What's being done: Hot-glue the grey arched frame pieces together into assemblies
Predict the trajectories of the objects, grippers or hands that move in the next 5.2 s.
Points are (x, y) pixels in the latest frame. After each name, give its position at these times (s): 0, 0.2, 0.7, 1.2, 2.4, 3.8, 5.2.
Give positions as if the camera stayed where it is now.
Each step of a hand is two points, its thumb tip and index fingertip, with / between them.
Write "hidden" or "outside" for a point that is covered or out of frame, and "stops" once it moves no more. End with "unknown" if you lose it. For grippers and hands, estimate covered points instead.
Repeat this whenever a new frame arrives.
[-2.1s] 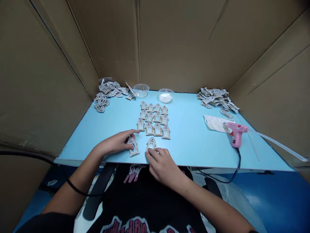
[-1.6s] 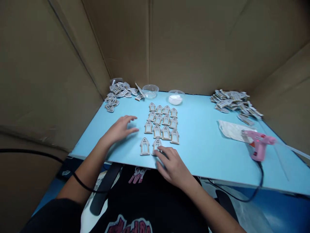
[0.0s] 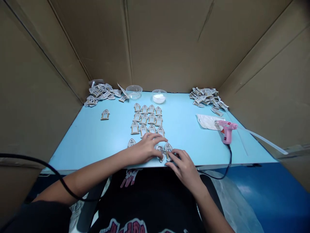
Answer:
grey arched frame piece: (160, 153) (156, 150) (155, 150) (152, 148) stops
grey arched frame piece: (169, 151) (166, 151) (165, 150) (161, 148) stops
stack of translucent plastic panes: hidden hidden hidden hidden (160, 97) (143, 112) (143, 117)
left hand: (158, 154)/(161, 159) (149, 148)/(156, 154) (148, 148)/(154, 155) (154, 166)/(164, 145) (152, 135)/(152, 132) (142, 113)/(143, 115) (145, 116)/(142, 118)
right hand: (168, 161)/(165, 152) (166, 161)/(164, 154) (167, 160)/(163, 157) (163, 125)/(160, 124) (159, 99)/(159, 99) (142, 111)/(144, 109) (145, 118)/(145, 114)

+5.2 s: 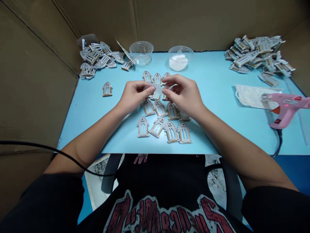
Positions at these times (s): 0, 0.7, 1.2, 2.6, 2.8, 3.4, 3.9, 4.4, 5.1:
grey arched frame piece: (157, 127) (157, 127) (157, 127) (157, 127) (157, 127) (157, 127) (157, 127) (157, 127) (150, 131)
translucent arched plastic pane: hidden hidden hidden (167, 93) (165, 110) (148, 127) (149, 129) stops
stack of translucent plastic panes: (157, 91) (163, 92) (164, 91) hidden hidden hidden hidden hidden hidden
left hand: (159, 88)/(154, 92) (160, 91)/(160, 96) (162, 92)/(161, 98) (165, 113)/(163, 117) (162, 117)/(160, 121) (157, 108)/(157, 112) (157, 102)/(157, 105) stops
right hand: (159, 91)/(159, 86) (145, 124)/(142, 128) (144, 129)/(142, 132) (166, 96)/(174, 89) (161, 108)/(165, 101) (152, 126)/(156, 124) (151, 129)/(151, 126) (150, 130)/(153, 128) (151, 132)/(154, 127)

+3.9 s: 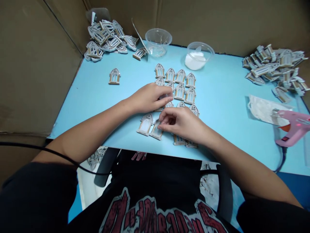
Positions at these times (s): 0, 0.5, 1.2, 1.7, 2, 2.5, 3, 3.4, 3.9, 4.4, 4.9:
grey arched frame piece: (192, 143) (192, 143) (192, 143) (192, 143) (192, 143) (192, 143) (192, 143) (194, 137) (196, 136) (195, 137) (195, 139)
stack of translucent plastic panes: hidden hidden hidden hidden (175, 108) (180, 97) (186, 127) (185, 130) (185, 129) (181, 132) (180, 134)
left hand: (170, 99)/(169, 102) (171, 98)/(170, 102) (172, 96)/(170, 100) (174, 96)/(170, 99) (176, 113)/(164, 110) (175, 97)/(179, 102) (183, 126)/(187, 129) (183, 129)/(184, 130) (183, 126)/(183, 126) (182, 126)/(183, 128) (184, 129)/(184, 131)
right hand: (160, 127)/(160, 124) (158, 128)/(162, 127) (157, 131)/(162, 125) (158, 138)/(164, 130) (180, 106)/(183, 106) (186, 105)/(174, 98) (199, 129)/(192, 127) (197, 135)/(192, 130) (198, 135)/(192, 129) (197, 135)/(192, 130) (195, 137)/(191, 133)

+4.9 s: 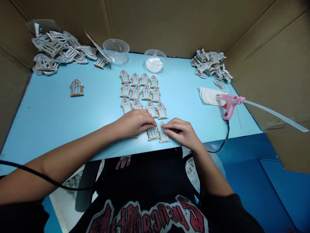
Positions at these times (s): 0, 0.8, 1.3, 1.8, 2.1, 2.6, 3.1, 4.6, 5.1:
grey arched frame piece: (152, 133) (151, 132) (151, 131) (150, 129) (150, 128) (148, 125) (149, 117) hidden hidden
grey arched frame piece: (163, 133) (163, 132) (162, 131) (163, 130) (163, 129) (160, 127) (158, 118) stops
grey arched frame piece: (126, 106) (126, 106) (126, 106) (126, 106) (126, 106) (124, 104) (121, 97) stops
stack of translucent plastic panes: (152, 132) (151, 131) (151, 131) (150, 129) (150, 128) (148, 125) hidden hidden hidden
left hand: (154, 126)/(155, 128) (153, 140)/(157, 127) (149, 140)/(159, 121) (154, 133)/(156, 115) (156, 137)/(157, 111) (155, 123)/(154, 105) (154, 112)/(153, 97) (159, 122)/(159, 111) (157, 120)/(160, 108)
right hand: (164, 131)/(161, 128) (160, 142)/(161, 132) (160, 140)/(161, 128) (159, 140)/(160, 122) (155, 142)/(160, 112) (150, 134)/(153, 109) (150, 126)/(153, 101) (219, 103)/(221, 109) (222, 102)/(218, 108)

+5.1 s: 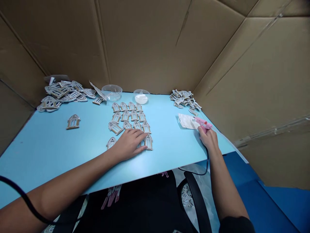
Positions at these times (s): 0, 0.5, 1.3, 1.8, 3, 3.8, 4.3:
pink hot glue gun: (204, 125) (199, 118) (166, 112) (168, 111) (168, 112) (167, 114) (166, 114)
grey arched frame piece: (111, 143) (111, 143) (111, 143) (111, 143) hidden (119, 145) (119, 152)
grey arched frame piece: hidden hidden hidden (124, 145) hidden (127, 139) (127, 138)
grey arched frame piece: hidden (138, 146) (138, 146) (138, 146) (139, 145) (146, 153) (140, 143)
grey arched frame piece: (149, 142) (149, 142) (149, 142) (149, 142) (149, 142) (154, 150) (139, 130)
translucent arched plastic pane: (111, 143) (111, 143) (111, 143) (111, 143) hidden (119, 145) hidden
left hand: (146, 146)/(148, 135) (146, 154)/(149, 140) (145, 150)/(143, 138) (119, 123)/(108, 116) (146, 148)/(147, 136) (155, 161)/(154, 141) (141, 140)/(136, 120)
right hand: (199, 127)/(198, 131) (191, 120)/(190, 123) (162, 110)/(161, 114) (163, 112)/(163, 116) (162, 113)/(162, 114) (161, 114)/(160, 117) (160, 117)/(160, 120)

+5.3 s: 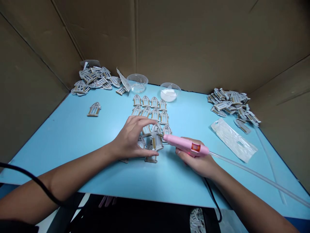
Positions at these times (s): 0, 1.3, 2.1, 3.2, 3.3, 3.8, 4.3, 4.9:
pink hot glue gun: (188, 146) (185, 153) (186, 154) (185, 153) (184, 152) (180, 157) (177, 160) (191, 135)
left hand: (158, 155)/(156, 124) (158, 158)/(158, 126) (158, 159)/(157, 127) (157, 157)/(156, 126) (158, 157)/(155, 126) (158, 157)/(156, 128) (159, 157)/(155, 133) (157, 158)/(152, 132)
right hand: (176, 151)/(180, 154) (178, 154)/(181, 158) (178, 154)/(182, 159) (180, 153)/(184, 158) (179, 153)/(182, 158) (178, 152)/(177, 158) (182, 151)/(175, 155) (189, 137)/(189, 140)

